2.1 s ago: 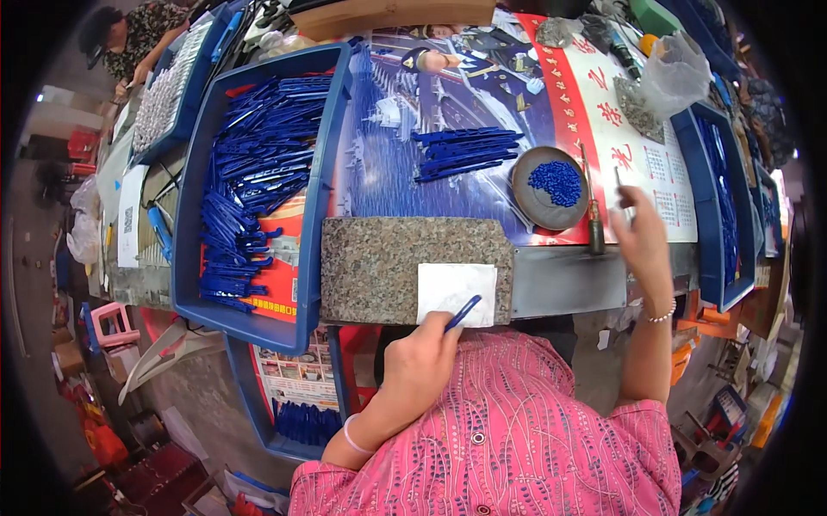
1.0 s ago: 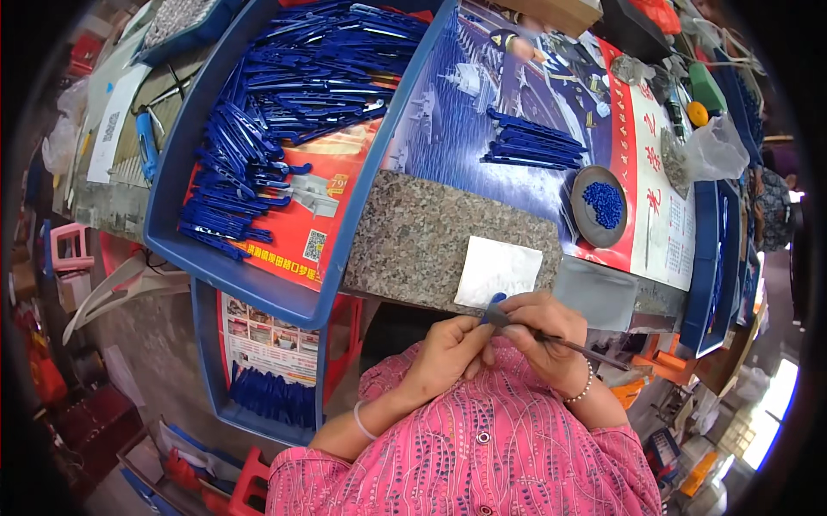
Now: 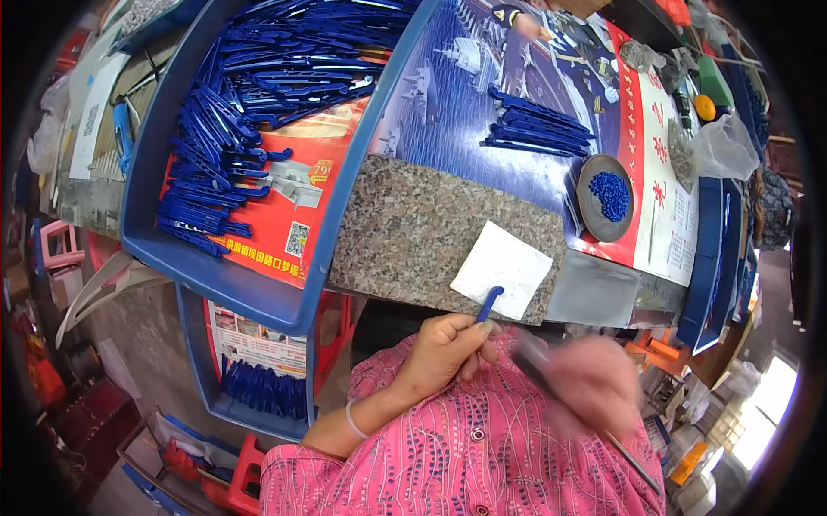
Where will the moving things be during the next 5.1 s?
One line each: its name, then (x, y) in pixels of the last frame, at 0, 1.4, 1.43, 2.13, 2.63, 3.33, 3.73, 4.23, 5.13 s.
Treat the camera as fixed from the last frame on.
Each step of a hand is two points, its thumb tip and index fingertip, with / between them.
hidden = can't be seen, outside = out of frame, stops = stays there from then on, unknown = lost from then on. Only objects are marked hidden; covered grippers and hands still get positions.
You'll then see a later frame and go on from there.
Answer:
blue plastic eyeglass temple arm: (483, 313) (509, 330) (511, 330) (497, 363) (498, 356) (558, 326) (591, 315) (593, 308) (548, 349)
metal file tool with dark handle: (588, 415) (565, 287) (567, 287) (558, 282) (555, 283) (620, 247) (645, 240) (644, 250) (611, 255)
left hand: (480, 322)/(489, 340) (496, 348)/(509, 316) (496, 347)/(509, 317) (502, 330)/(517, 340) (498, 321)/(515, 338) (540, 292)/(555, 316) (569, 273)/(583, 304) (583, 314)/(590, 296) (545, 313)/(551, 323)
right hand: (530, 367)/(538, 353) (534, 311)/(529, 301) (535, 311)/(530, 301) (535, 306)/(528, 307) (536, 304)/(529, 307) (606, 280)/(594, 278) (641, 269)/(622, 268) (626, 281)/(613, 271) (599, 293)/(578, 286)

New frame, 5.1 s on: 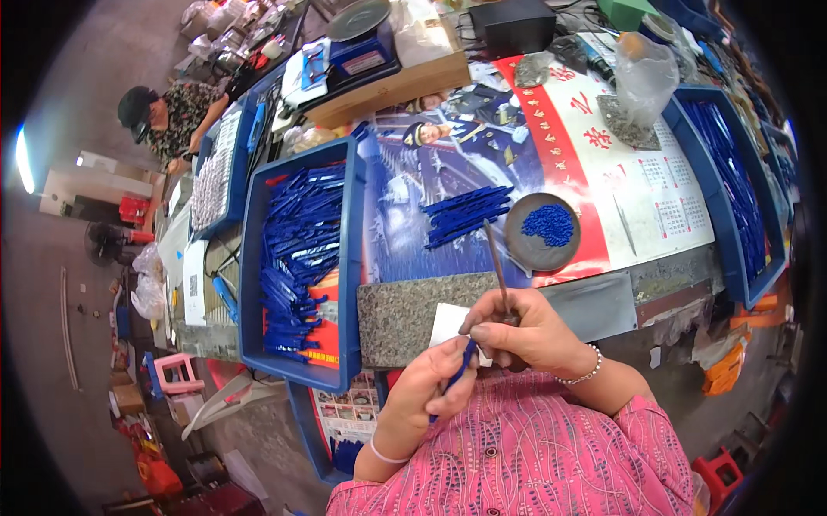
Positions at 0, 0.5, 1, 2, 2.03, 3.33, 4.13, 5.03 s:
blue plastic eyeglass temple arm: (457, 374) (408, 413) (393, 429) (311, 447) (319, 447) hidden hidden hidden
blue plastic eyeglass temple arm: hidden hidden hidden hidden hidden (474, 234) (385, 326) (420, 346)
metal file tool with dark handle: (503, 292) (426, 339) (404, 363) (388, 404) (388, 404) (659, 473) (480, 371) (548, 236)
left hand: (457, 351)/(471, 356) (405, 385)/(424, 389) (387, 404)/(406, 406) (314, 441)/(315, 440) (316, 441)/(315, 441) (456, 243)/(451, 235) (378, 342)/(384, 334) (411, 361)/(426, 354)
right hand: (476, 327)/(471, 326) (408, 369)/(410, 370) (389, 387)/(392, 389) (391, 432)/(389, 420) (392, 431)/(389, 421) (592, 455)/(587, 457) (494, 357)/(489, 350) (559, 243)/(561, 237)

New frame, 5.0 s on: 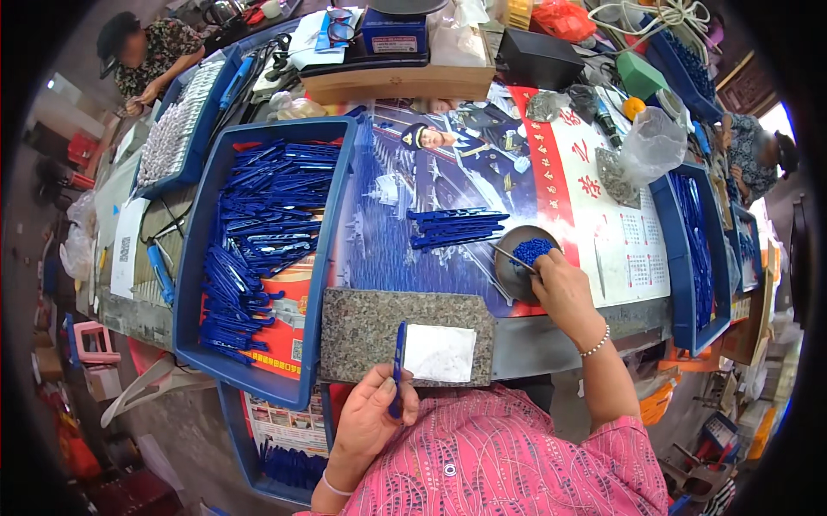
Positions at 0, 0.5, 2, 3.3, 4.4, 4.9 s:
blue plastic eyeglass temple arm: (398, 366) (419, 360) (451, 340) (459, 343) (462, 343) (446, 340)
metal file tool with dark handle: (530, 268) (571, 291) (470, 379) (472, 371) (467, 354) (462, 374)
left hand: (388, 382)/(402, 374) (414, 382)/(426, 370) (444, 386)/(445, 366) (445, 391)/(442, 363) (439, 387)/(440, 360) (436, 386)/(434, 366)
right hand: (538, 277)/(542, 271) (536, 316)/(542, 309) (461, 384)/(460, 367) (457, 383)/(466, 357) (452, 382)/(461, 377) (451, 383)/(457, 377)

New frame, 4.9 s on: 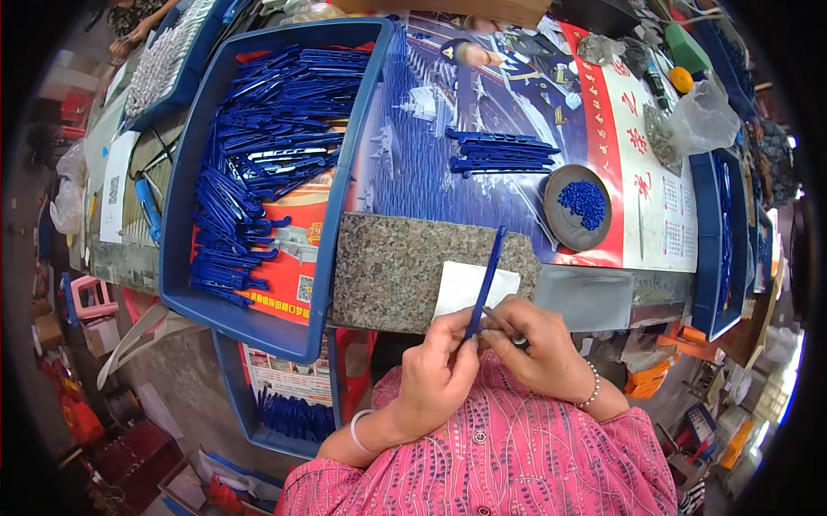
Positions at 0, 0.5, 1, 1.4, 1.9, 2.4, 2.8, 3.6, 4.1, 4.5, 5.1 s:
blue plastic eyeglass temple arm: (487, 284) (498, 288) (499, 292) (484, 293) (489, 291) (486, 300) (497, 303) (493, 333) (499, 329) (500, 324) (492, 326)
metal file tool with dark handle: (504, 326) (489, 328) (486, 326) (497, 319) (477, 326) (505, 306) (519, 317) (524, 296) (526, 294) (530, 298) (526, 290)
left hand: (472, 338)/(471, 315) (466, 344)/(467, 315) (468, 351)/(466, 318) (465, 347)/(462, 318) (467, 352)/(466, 324) (468, 355)/(467, 324) (474, 356)/(474, 327) (472, 347)/(486, 357) (477, 350)/(494, 355) (482, 355)/(487, 348) (464, 345)/(490, 342)
right hand: (490, 337)/(498, 330) (485, 341)/(492, 333) (478, 344)/(489, 336) (480, 342)/(485, 338) (480, 342)/(488, 338) (490, 340)/(488, 335) (491, 351)/(493, 332) (498, 313)/(495, 317) (496, 319)/(498, 318) (498, 326)/(499, 316) (494, 309)/(496, 310)

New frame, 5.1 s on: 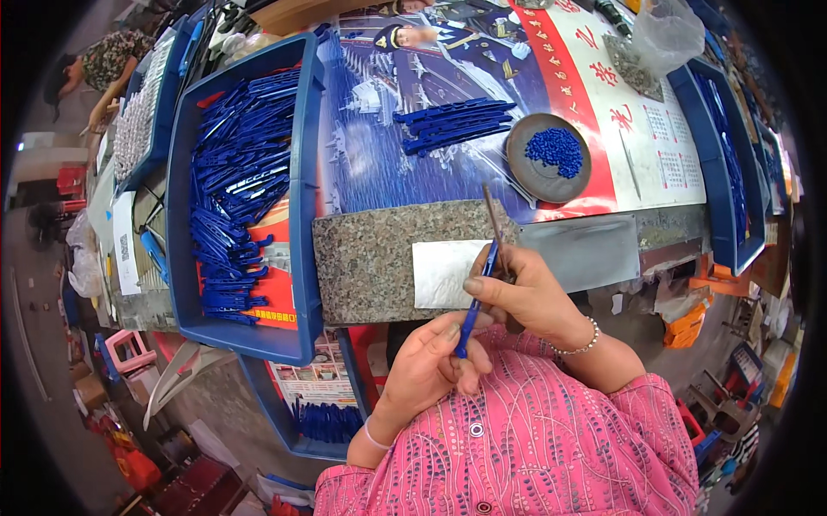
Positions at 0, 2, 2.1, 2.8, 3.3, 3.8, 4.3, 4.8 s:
blue plastic eyeglass temple arm: (476, 301) (466, 308) (465, 308) (469, 308) (467, 311) stops
metal file tool with dark handle: (501, 257) (517, 331) (516, 334) (527, 323) (521, 337) (510, 321) (535, 356) (522, 305)
right hand: (469, 282)/(476, 283) (486, 332)/(468, 310) (483, 334)/(465, 310) (502, 324)/(480, 303) (492, 335)/(480, 314) (465, 320)/(463, 309) (537, 358)/(511, 340) (480, 302)/(480, 302)

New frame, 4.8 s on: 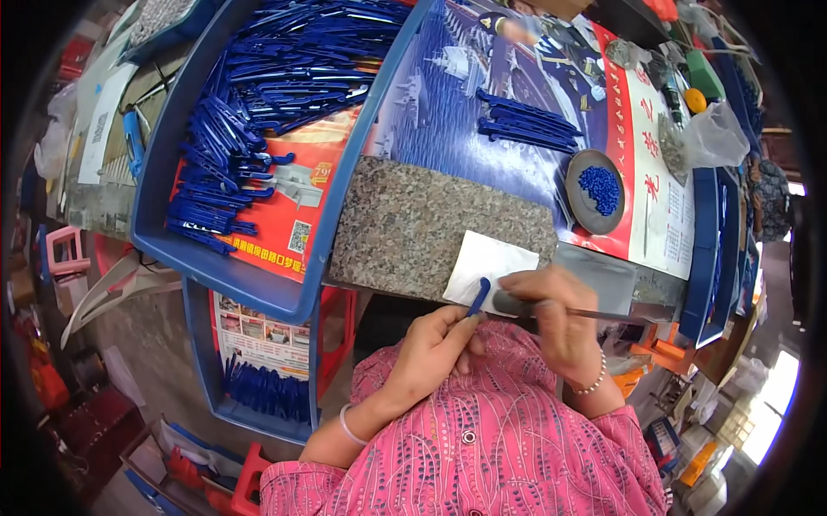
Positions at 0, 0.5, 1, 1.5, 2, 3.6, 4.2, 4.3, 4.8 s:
blue plastic eyeglass temple arm: (474, 307) (494, 328) (507, 329) (491, 351) (492, 346) (505, 315) (547, 289) (549, 284) (548, 280)
metal file tool with dark handle: (571, 312) (556, 304) (563, 295) (555, 290) (551, 285) (557, 281) (592, 248) stops
left hand: (473, 319)/(484, 328) (486, 338)/(494, 323) (502, 337)/(507, 323) (501, 325)/(514, 325) (498, 322)/(510, 320) (501, 328)/(499, 306) (547, 292)/(543, 278) (548, 291)/(546, 275) (539, 289)/(544, 264)
right hand: (539, 299)/(521, 300) (528, 313)/(514, 292) (536, 305)/(517, 299) (531, 299)/(513, 297) (527, 297)/(508, 293) (530, 293)/(516, 281) (574, 256)/(554, 250) (575, 254)/(555, 246) (580, 253)/(558, 236)

